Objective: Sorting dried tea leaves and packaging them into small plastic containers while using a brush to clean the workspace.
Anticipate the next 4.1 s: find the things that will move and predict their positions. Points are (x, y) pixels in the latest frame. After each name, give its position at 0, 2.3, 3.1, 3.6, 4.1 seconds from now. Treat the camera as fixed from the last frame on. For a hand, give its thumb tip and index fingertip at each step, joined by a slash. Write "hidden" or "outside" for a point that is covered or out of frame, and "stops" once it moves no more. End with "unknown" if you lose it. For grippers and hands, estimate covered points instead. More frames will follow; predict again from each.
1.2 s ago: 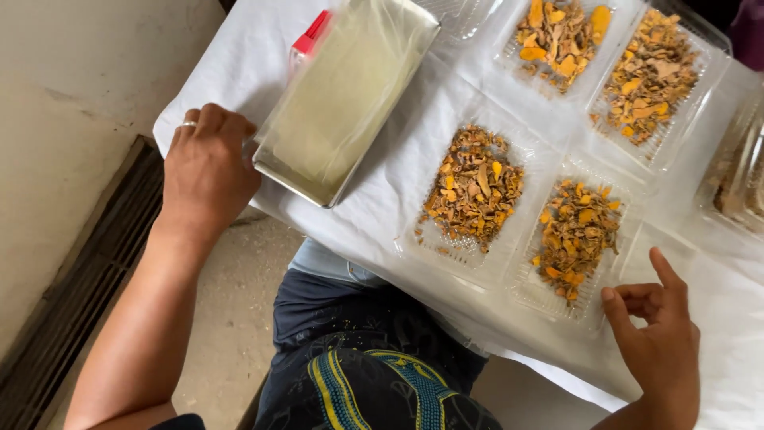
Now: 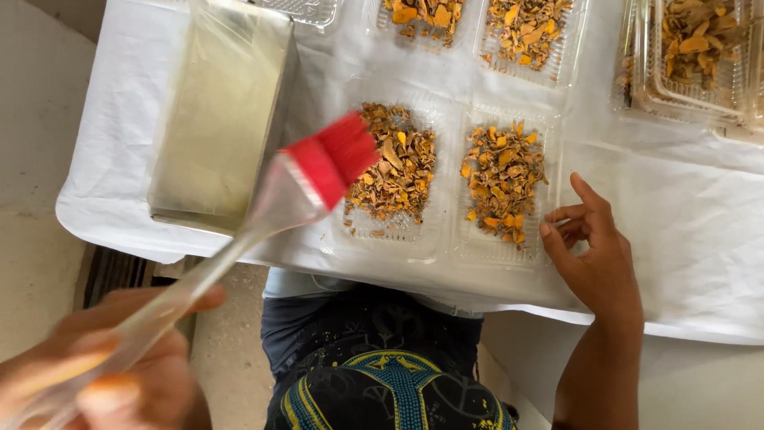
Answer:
red silicone brush with clear handle: (233, 251) outside (166, 162) (120, 166) hidden
rectangular metal tin with plastic bags: (223, 117) (223, 117) (221, 124) (177, 121) (171, 106)
clear plastic clamshell container: (298, 10) (298, 10) outside outside outside
left hand: (150, 335)/(167, 299) outside/(30, 274) (174, 170)/(152, 194) (136, 172)/(105, 206) unknown
right hand: (546, 232)/(575, 177) (505, 69)/(511, 42) (357, 47)/(366, 25) (383, 68)/(400, 45) (505, 97)/(505, 62)

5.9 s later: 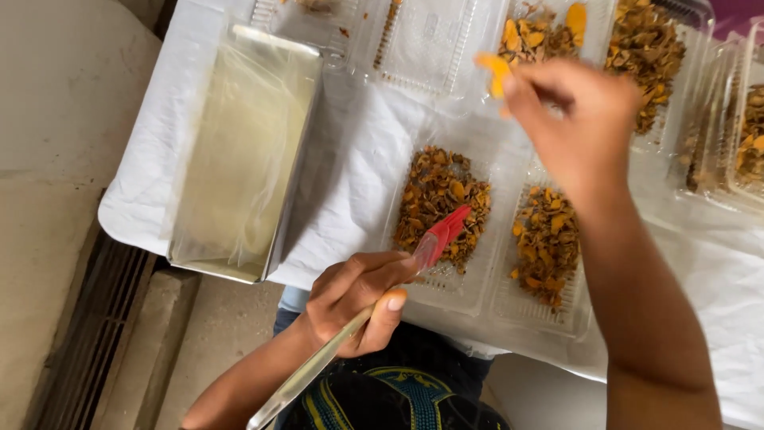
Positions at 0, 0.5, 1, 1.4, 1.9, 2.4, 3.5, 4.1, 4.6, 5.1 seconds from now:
red silicone brush with clear handle: (372, 311) (329, 295) (378, 292) (391, 296) (343, 310) (335, 304) (364, 323) (355, 290) (355, 277) (334, 279)
curved orange dried slice: (494, 72) (433, 54) (433, 54) (433, 54) (433, 54) (433, 54) (433, 54) hidden hidden hidden
small brown dried piece: hidden hidden (477, 182) (477, 186) (428, 29) (428, 29) (428, 29) hidden hidden hidden
pinch of dried orange-brown pieces: hidden hidden hidden hidden hidden (454, 195) (449, 56) (436, 44) stops
left hand: (396, 299)/(401, 279) (347, 282)/(361, 253) (401, 280)/(416, 244) (418, 278)/(431, 264) (369, 293)/(379, 272) (360, 289)/(375, 262) (386, 300)/(395, 288) (378, 269)/(382, 256) (375, 238)/(370, 239) (365, 256)/(368, 240)
right hand: (507, 82)/(503, 92) (467, 176)/(468, 173) (484, 190)/(478, 182) (485, 193)/(477, 187) (472, 84)/(470, 67) (461, 203)/(456, 191) (460, 65)/(464, 28) (470, 200)/(457, 183) (451, 180)/(438, 161) (437, 206)/(429, 177)

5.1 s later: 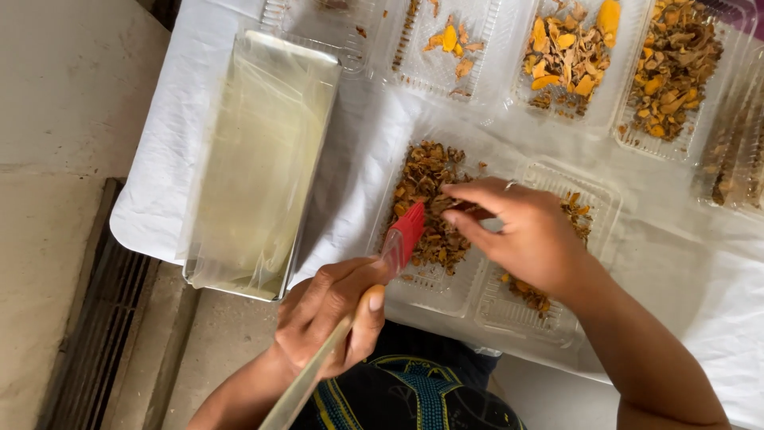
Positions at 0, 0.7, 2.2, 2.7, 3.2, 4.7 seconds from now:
red silicone brush with clear handle: (349, 320) (356, 338) (364, 330) (363, 322) (337, 327) (346, 352)
pinch of dried orange-brown pieces: (444, 203) (476, 210) (436, 33) hidden hidden hidden
pinch of dried orange-brown pieces: hidden hidden (477, 213) (489, 192) (444, 44) hidden
left hand: (380, 297)/(382, 276) (383, 315)/(386, 302) (399, 307)/(409, 289) (397, 298)/(401, 293) (362, 304)/(371, 291) (375, 325)/(379, 317)
right hand: (449, 226)/(443, 195) (489, 218)/(485, 191) (484, 216)/(474, 204) (503, 189)/(495, 183) (462, 90)/(460, 68) (495, 202)/(489, 188)

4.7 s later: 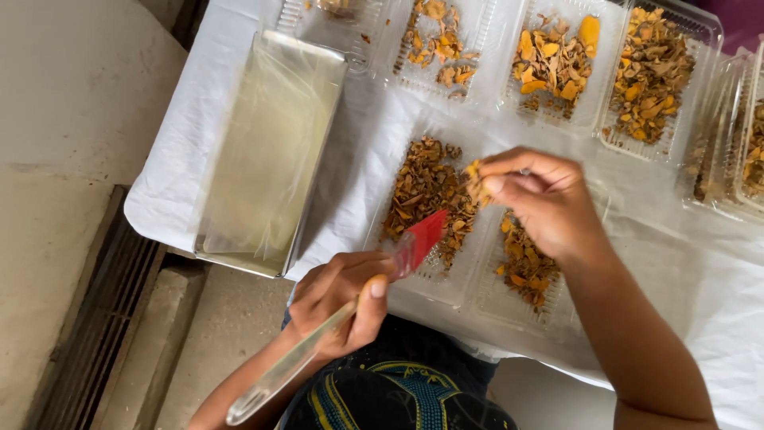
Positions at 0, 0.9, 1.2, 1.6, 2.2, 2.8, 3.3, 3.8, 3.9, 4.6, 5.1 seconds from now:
red silicone brush with clear handle: (352, 307) (306, 307) (308, 311) (365, 295) (347, 312) (337, 316) (308, 315) (317, 310) (323, 310) (384, 292) (352, 296)
pinch of dried orange-brown pieces: (476, 183) (439, 46) hidden hidden hidden hidden hidden hidden hidden hidden hidden
clump of dried orange-brown pieces: hidden (424, 194) (424, 203) (477, 196) (486, 174) (439, 42) hidden hidden hidden hidden hidden
clump of dried orange-brown pieces: hidden hidden hidden hidden hidden hidden (421, 205) (434, 212) (443, 210) (478, 190) (454, 24)
left hand: (380, 281)/(383, 278) (322, 285)/(340, 266) (328, 284)/(342, 269) (391, 269)/(403, 254) (375, 286)/(373, 283) (356, 294)/(363, 281) (324, 296)/(338, 277) (335, 289)/(348, 275) (348, 284)/(361, 274) (403, 267)/(410, 266) (372, 271)/(376, 271)
right hand: (491, 186)/(486, 172) (412, 233)/(416, 154) (435, 209)/(427, 188) (481, 187)/(469, 169) (502, 174)/(494, 156) (458, 74)/(451, 45) (424, 227)/(424, 189) (453, 212)/(439, 200) (456, 212)/(444, 197) (483, 192)/(478, 173) (469, 13)/(460, 10)

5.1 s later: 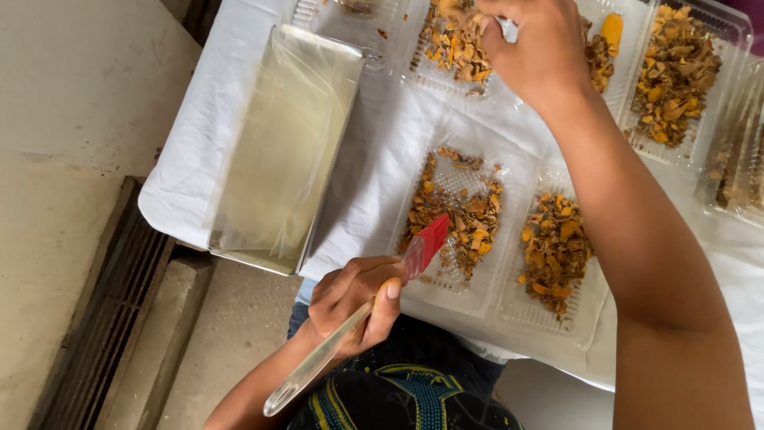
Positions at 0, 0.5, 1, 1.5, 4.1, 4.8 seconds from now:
red silicone brush with clear handle: (370, 307) (341, 305) (363, 296) (363, 293) (327, 329) (319, 331)
clump of dried orange-brown pieces: (475, 26) (461, 48) hidden hidden hidden hidden
clump of dried orange-brown pieces: hidden hidden (459, 226) (449, 214) (461, 59) hidden
left hand: (391, 283)/(394, 282) (363, 287)/(374, 265) (384, 276)/(391, 259) (386, 267)/(394, 255) (340, 312)/(353, 291) (321, 323)/(339, 297)
right hand: (491, 15)/(482, 11) (477, 263)/(473, 174) (467, 245)/(463, 206) (476, 226)/(452, 207) (480, 67)/(486, 33) (432, 225)/(441, 211)

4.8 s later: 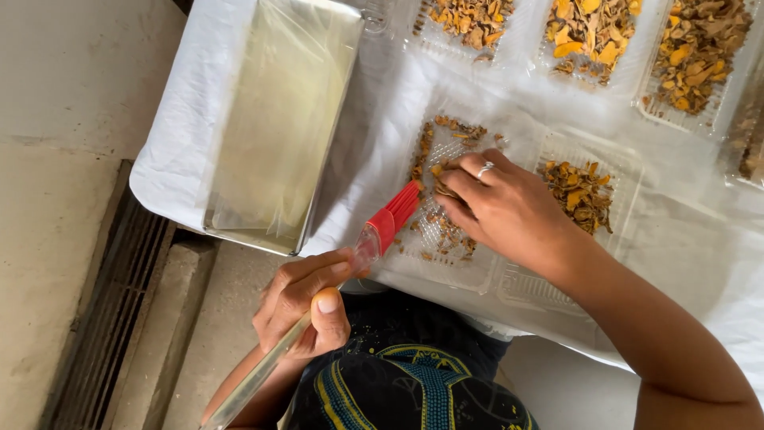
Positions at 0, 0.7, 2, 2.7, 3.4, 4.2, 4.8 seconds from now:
red silicone brush with clear handle: (322, 305) (336, 305) (353, 296) (358, 275) (353, 296) (360, 307) (343, 297)
clump of dried orange-brown pieces: (442, 182) (457, 200) (474, 6) hidden hidden hidden hidden
clump of dried orange-brown pieces: hidden hidden hidden (457, 193) (479, 180) (505, 177) (528, 167)
left hand: (325, 296)/(342, 271) (340, 294)/(354, 273) (378, 272)/(388, 253) (389, 247)/(398, 236) (385, 275)/(401, 247) (388, 283)/(397, 274) (366, 272)/(380, 263)
right hand: (438, 198)/(448, 183) (475, 215)/(458, 196) unknown

